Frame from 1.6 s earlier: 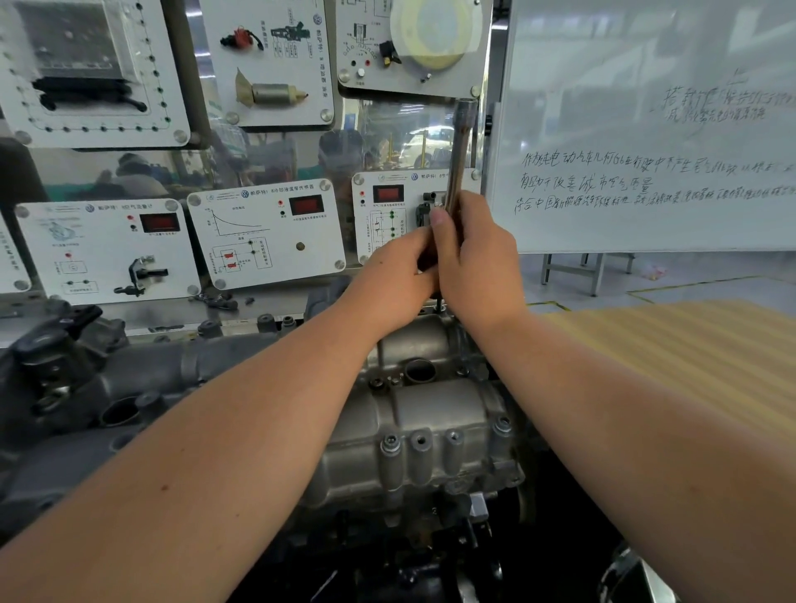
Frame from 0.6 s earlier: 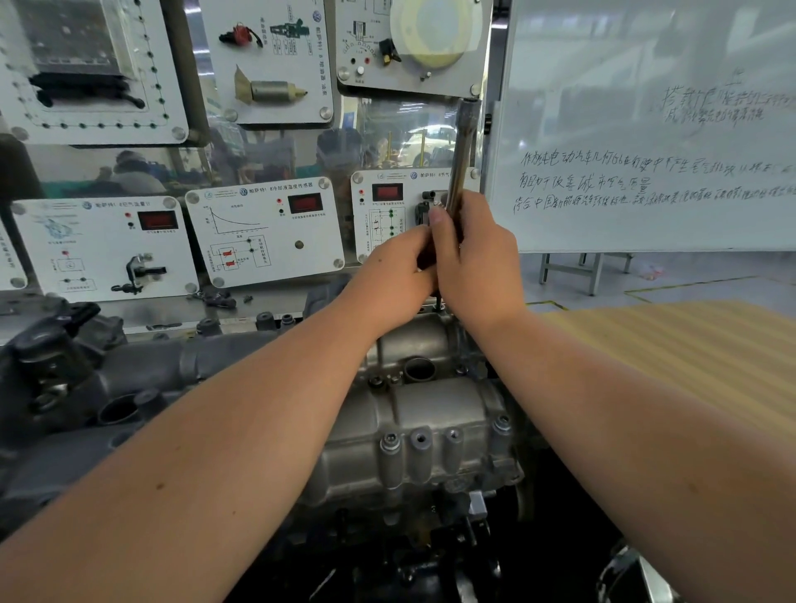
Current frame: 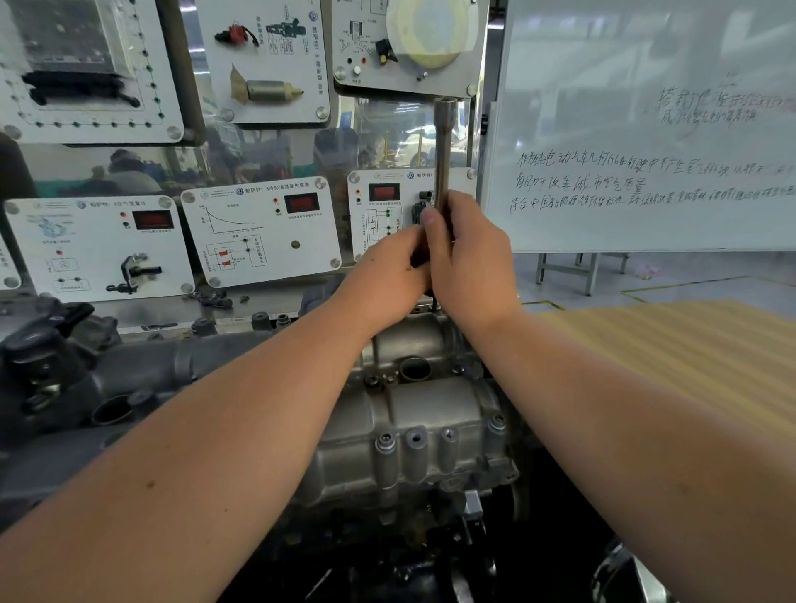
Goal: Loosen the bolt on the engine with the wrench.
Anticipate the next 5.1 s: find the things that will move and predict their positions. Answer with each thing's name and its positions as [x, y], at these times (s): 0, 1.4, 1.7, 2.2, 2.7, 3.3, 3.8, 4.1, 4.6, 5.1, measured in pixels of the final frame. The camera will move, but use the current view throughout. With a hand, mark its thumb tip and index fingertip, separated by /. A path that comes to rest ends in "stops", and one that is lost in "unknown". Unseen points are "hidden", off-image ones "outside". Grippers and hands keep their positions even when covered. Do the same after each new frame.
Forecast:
right hand: [431, 209]/[430, 215] [426, 209]/[432, 215] [439, 205]/[437, 209] [441, 207]/[445, 191] [441, 206]/[443, 195] [429, 206]/[436, 227] [429, 205]/[438, 196] [437, 206]/[435, 231] stops

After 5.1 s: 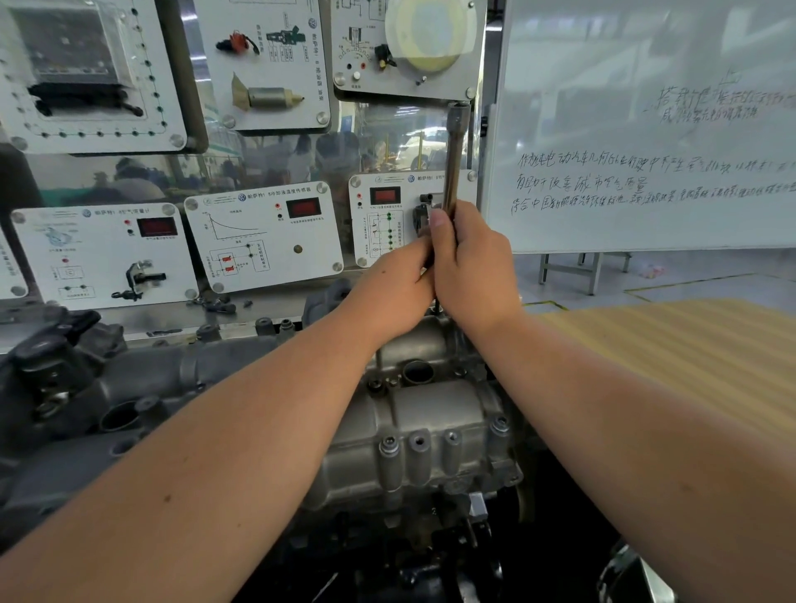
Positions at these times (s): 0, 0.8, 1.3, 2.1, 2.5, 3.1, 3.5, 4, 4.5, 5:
left hand: [439, 258]/[454, 240] [441, 255]/[457, 250] [437, 259]/[453, 256] [439, 256]/[455, 256] [431, 260]/[443, 246] [438, 254]/[453, 246] [436, 258]/[451, 236] stops
right hand: [437, 213]/[439, 236] [431, 211]/[442, 195] [426, 213]/[432, 206] [440, 210]/[440, 233] [427, 217]/[432, 227] [437, 213]/[437, 234] [431, 215]/[437, 229] [430, 214]/[433, 221] [427, 211]/[430, 208] [427, 212]/[434, 207]

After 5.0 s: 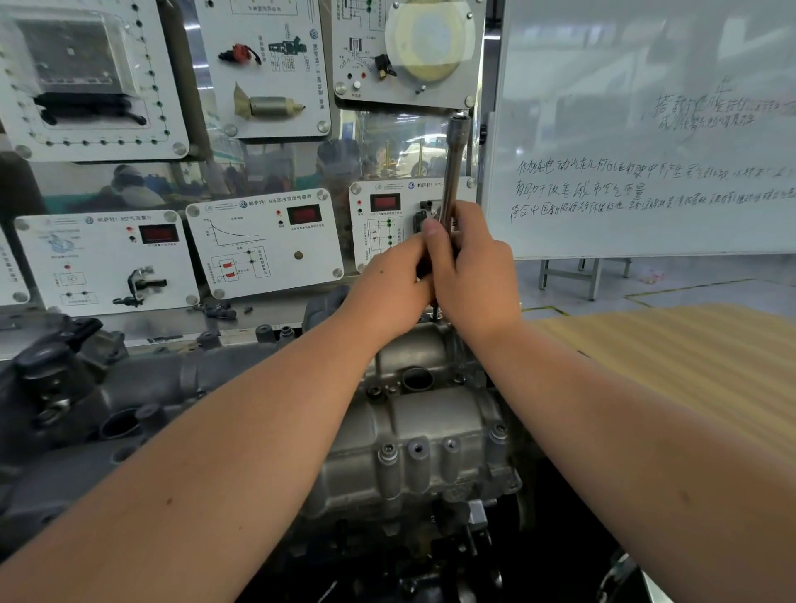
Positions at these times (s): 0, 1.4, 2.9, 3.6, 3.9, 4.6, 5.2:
left hand: [436, 265]/[449, 246] [439, 265]/[454, 251] [436, 263]/[448, 257] [434, 266]/[449, 264] [439, 261]/[452, 256] [434, 265]/[449, 255] [433, 266]/[446, 253]
right hand: [426, 220]/[433, 215] [438, 220]/[435, 227] [438, 220]/[435, 235] [427, 219]/[440, 199] [438, 219]/[437, 238] [427, 216]/[442, 200] [425, 223]/[430, 230]

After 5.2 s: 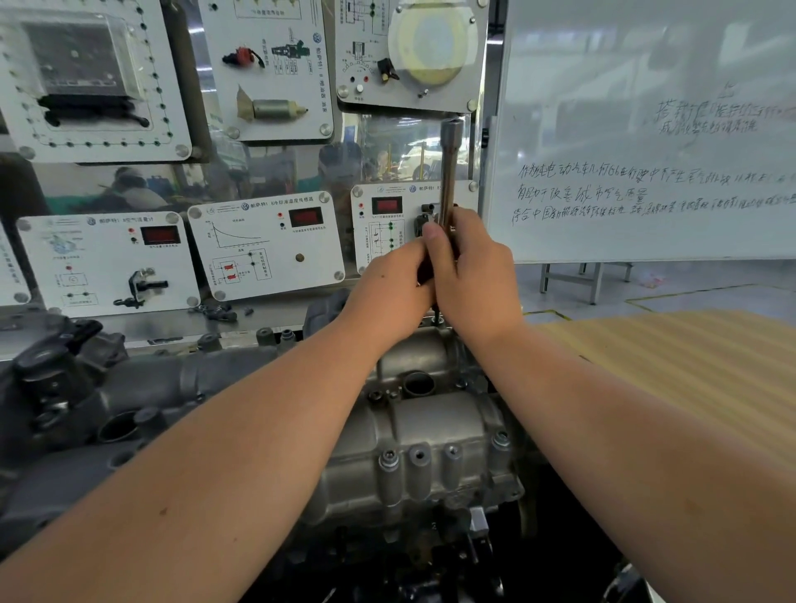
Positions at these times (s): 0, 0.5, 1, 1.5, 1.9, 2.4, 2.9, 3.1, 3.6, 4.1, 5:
steel socket extension wrench: [445, 215] [449, 217] [446, 216] [444, 216] [453, 216] [443, 215] [437, 217] [453, 214] [464, 214] [453, 214] [457, 214]
left hand: [435, 269]/[448, 257] [435, 271]/[446, 252] [435, 267]/[449, 259] [436, 269]/[447, 262] [439, 268]/[451, 251] [433, 270]/[448, 260] [431, 271]/[445, 263] [438, 271]/[456, 261] [442, 267]/[450, 275] [439, 269]/[458, 260] [438, 270]/[454, 272]
right hand: [427, 226]/[433, 233] [432, 223]/[439, 239] [429, 222]/[438, 240] [430, 221]/[432, 228] [430, 220]/[438, 229] [427, 223]/[429, 229] [426, 228]/[426, 234] [442, 223]/[438, 226] [450, 220]/[446, 217] [439, 224]/[447, 198] [442, 224]/[438, 220]

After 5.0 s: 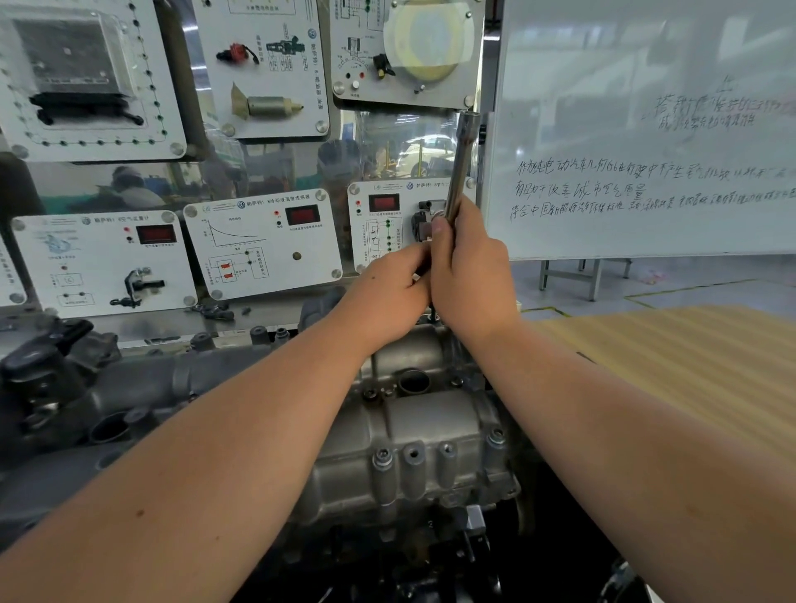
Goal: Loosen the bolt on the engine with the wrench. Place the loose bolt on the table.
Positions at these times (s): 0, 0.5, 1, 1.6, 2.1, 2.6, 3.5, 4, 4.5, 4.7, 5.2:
steel socket extension wrench: [451, 210] [436, 211] [437, 210] [385, 189] [391, 204] hidden hidden [404, 216] [372, 202] [365, 213] [365, 219]
long dark bolt: [432, 316] [432, 316] [432, 317] [456, 285] [477, 258] outside hidden hidden hidden hidden hidden
left hand: [433, 267]/[449, 269] [430, 273]/[439, 266] [430, 263]/[441, 274] [411, 227]/[409, 247] [417, 239]/[418, 259] [518, 291]/[514, 299] [668, 379]/[653, 390] [429, 261]/[416, 285] [371, 264]/[373, 282] [374, 270]/[383, 279] [371, 275]/[365, 290]
right hand: [437, 220]/[433, 216] [428, 224]/[423, 233] [432, 215]/[432, 190] [425, 297]/[433, 305] [486, 246]/[492, 251] outside unknown

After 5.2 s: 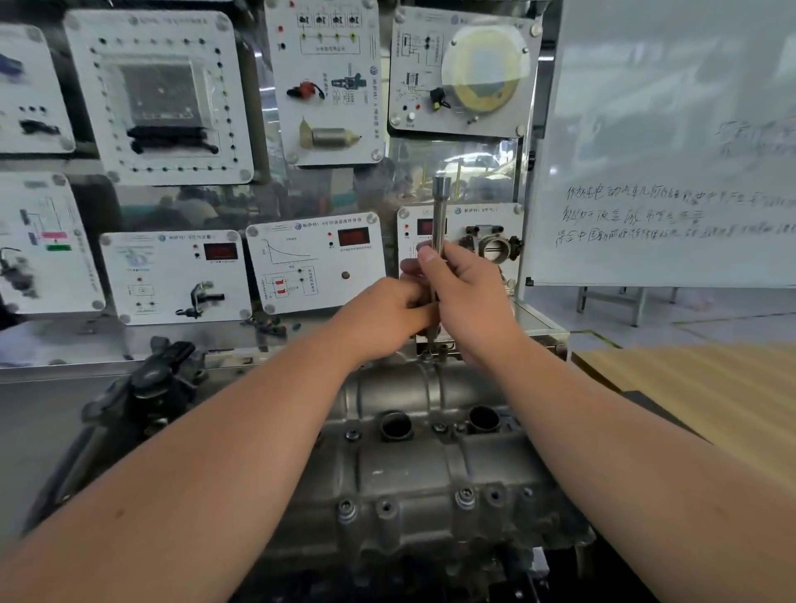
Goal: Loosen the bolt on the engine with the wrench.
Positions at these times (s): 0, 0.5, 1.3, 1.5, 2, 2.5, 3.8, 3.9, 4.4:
left hand: [439, 308]/[430, 321] [435, 314]/[421, 325] [438, 317]/[446, 317] [439, 317]/[444, 321] [443, 325]/[443, 325] [445, 323]/[436, 321] [442, 322]/[449, 322] [445, 321]/[450, 316] [444, 319]/[444, 315]
right hand: [424, 253]/[412, 272] [413, 255]/[396, 260] [410, 268]/[413, 282] [412, 274]/[433, 296] [412, 275]/[424, 280] [414, 268]/[428, 280] [410, 271]/[412, 240] [415, 269]/[423, 238] [420, 269]/[418, 270]

